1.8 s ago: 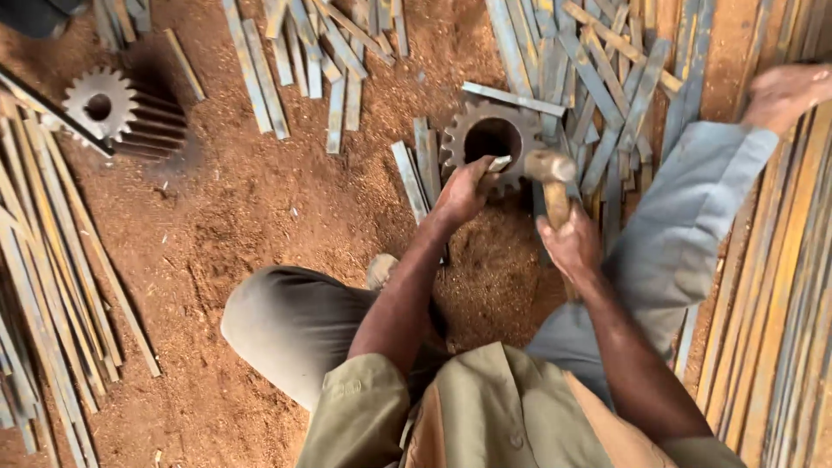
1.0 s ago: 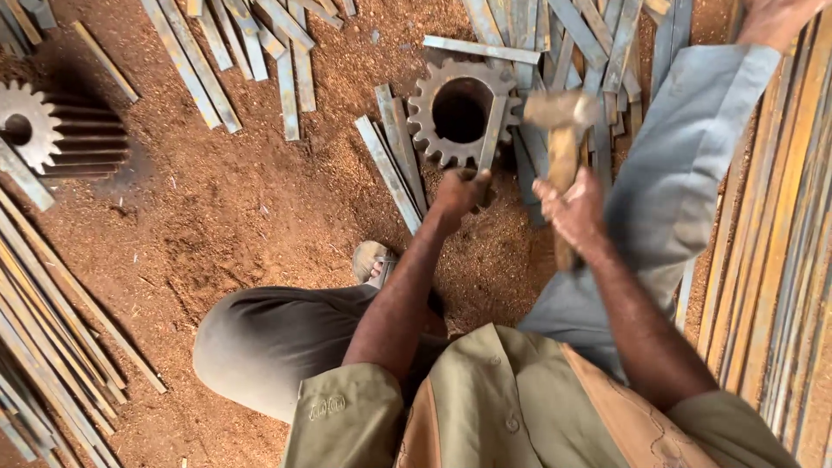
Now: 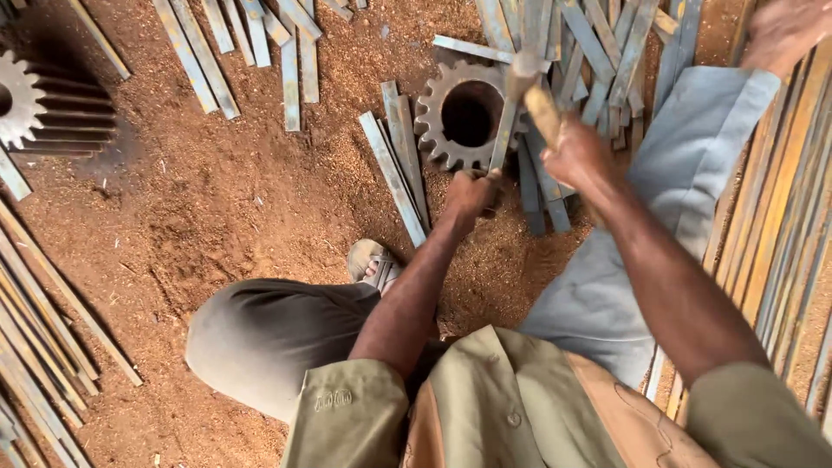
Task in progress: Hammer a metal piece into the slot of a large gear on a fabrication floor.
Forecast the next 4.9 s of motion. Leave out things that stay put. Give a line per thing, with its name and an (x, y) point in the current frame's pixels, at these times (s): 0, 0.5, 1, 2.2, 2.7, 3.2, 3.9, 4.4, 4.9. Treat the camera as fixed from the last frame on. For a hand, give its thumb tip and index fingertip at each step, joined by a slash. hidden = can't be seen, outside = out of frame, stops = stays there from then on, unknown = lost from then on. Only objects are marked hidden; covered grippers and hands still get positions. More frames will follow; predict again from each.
wooden-handled hammer: (545, 117) (553, 161) (557, 152) (616, 150) (549, 145) (722, 127) (570, 105) (542, 166) (545, 172)
short flat steel strip: (504, 133) (515, 144) (525, 99) (508, 113) (502, 117) (502, 127) (496, 132) (496, 119) (504, 98)
left hand: (495, 172)/(500, 184) (501, 150)/(517, 164) (509, 119)/(530, 119) (490, 191)/(488, 145) (491, 185)/(493, 150) (492, 190)/(492, 155) (489, 192)/(488, 159) (487, 173)/(464, 141) (499, 113)/(511, 130)
right hand: (552, 134)/(564, 95) (542, 191)/(562, 160) (545, 176)/(566, 148) (613, 219)/(589, 199) (583, 192)/(573, 202) (694, 168)/(644, 157) (596, 163)/(588, 167) (551, 194)/(558, 199) (551, 206)/(557, 222)

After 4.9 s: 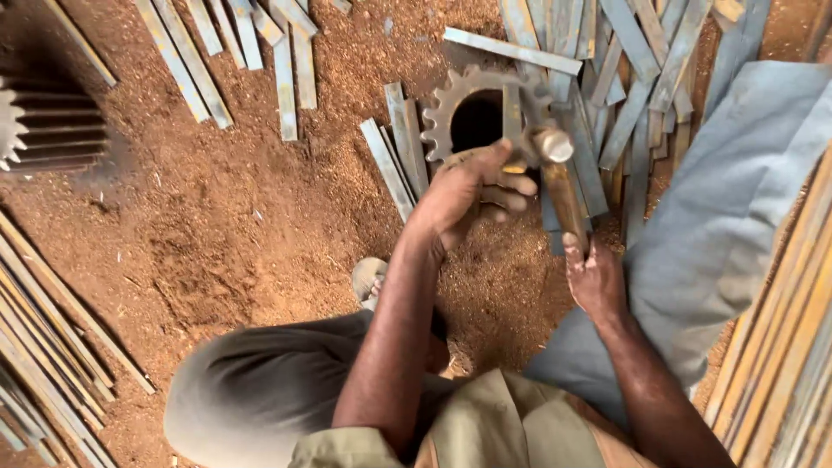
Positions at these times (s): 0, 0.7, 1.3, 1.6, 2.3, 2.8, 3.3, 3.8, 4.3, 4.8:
wooden-handled hammer: (562, 192) (558, 184) (556, 184) (828, 248) (554, 191) (551, 212) (549, 212) (549, 192) (584, 189) (586, 162)
short flat steel strip: (512, 127) (508, 126) (493, 131) (500, 130) (495, 133) (518, 136) (520, 123) (505, 112) (503, 123) (507, 129)
left hand: (504, 149)/(520, 165) (465, 128)/(519, 163) (465, 200)/(465, 157) (466, 198)/(472, 155) (470, 176)/(459, 151) (505, 144)/(530, 163) (471, 119)/(537, 156) (481, 154)/(493, 160) (484, 197)/(483, 146) (484, 198)/(488, 153)
right hand: (566, 237)/(572, 250) (565, 235)/(570, 245) (571, 242)/(562, 260) (715, 323)/(659, 282) (554, 241)/(564, 251) (545, 256)/(555, 264) (540, 257)/(548, 261) (551, 252)/(544, 267) (584, 255)/(563, 257) (625, 220)/(598, 231)

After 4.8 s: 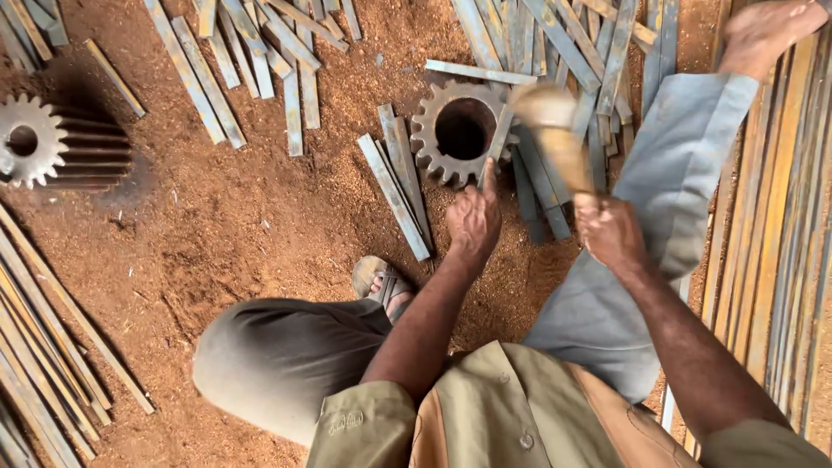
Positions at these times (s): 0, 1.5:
wooden-handled hammer: (566, 156) (531, 189)
left hand: (483, 202)/(484, 161) (482, 174)/(488, 188)
right hand: (604, 199)/(584, 215) (552, 233)/(544, 257)

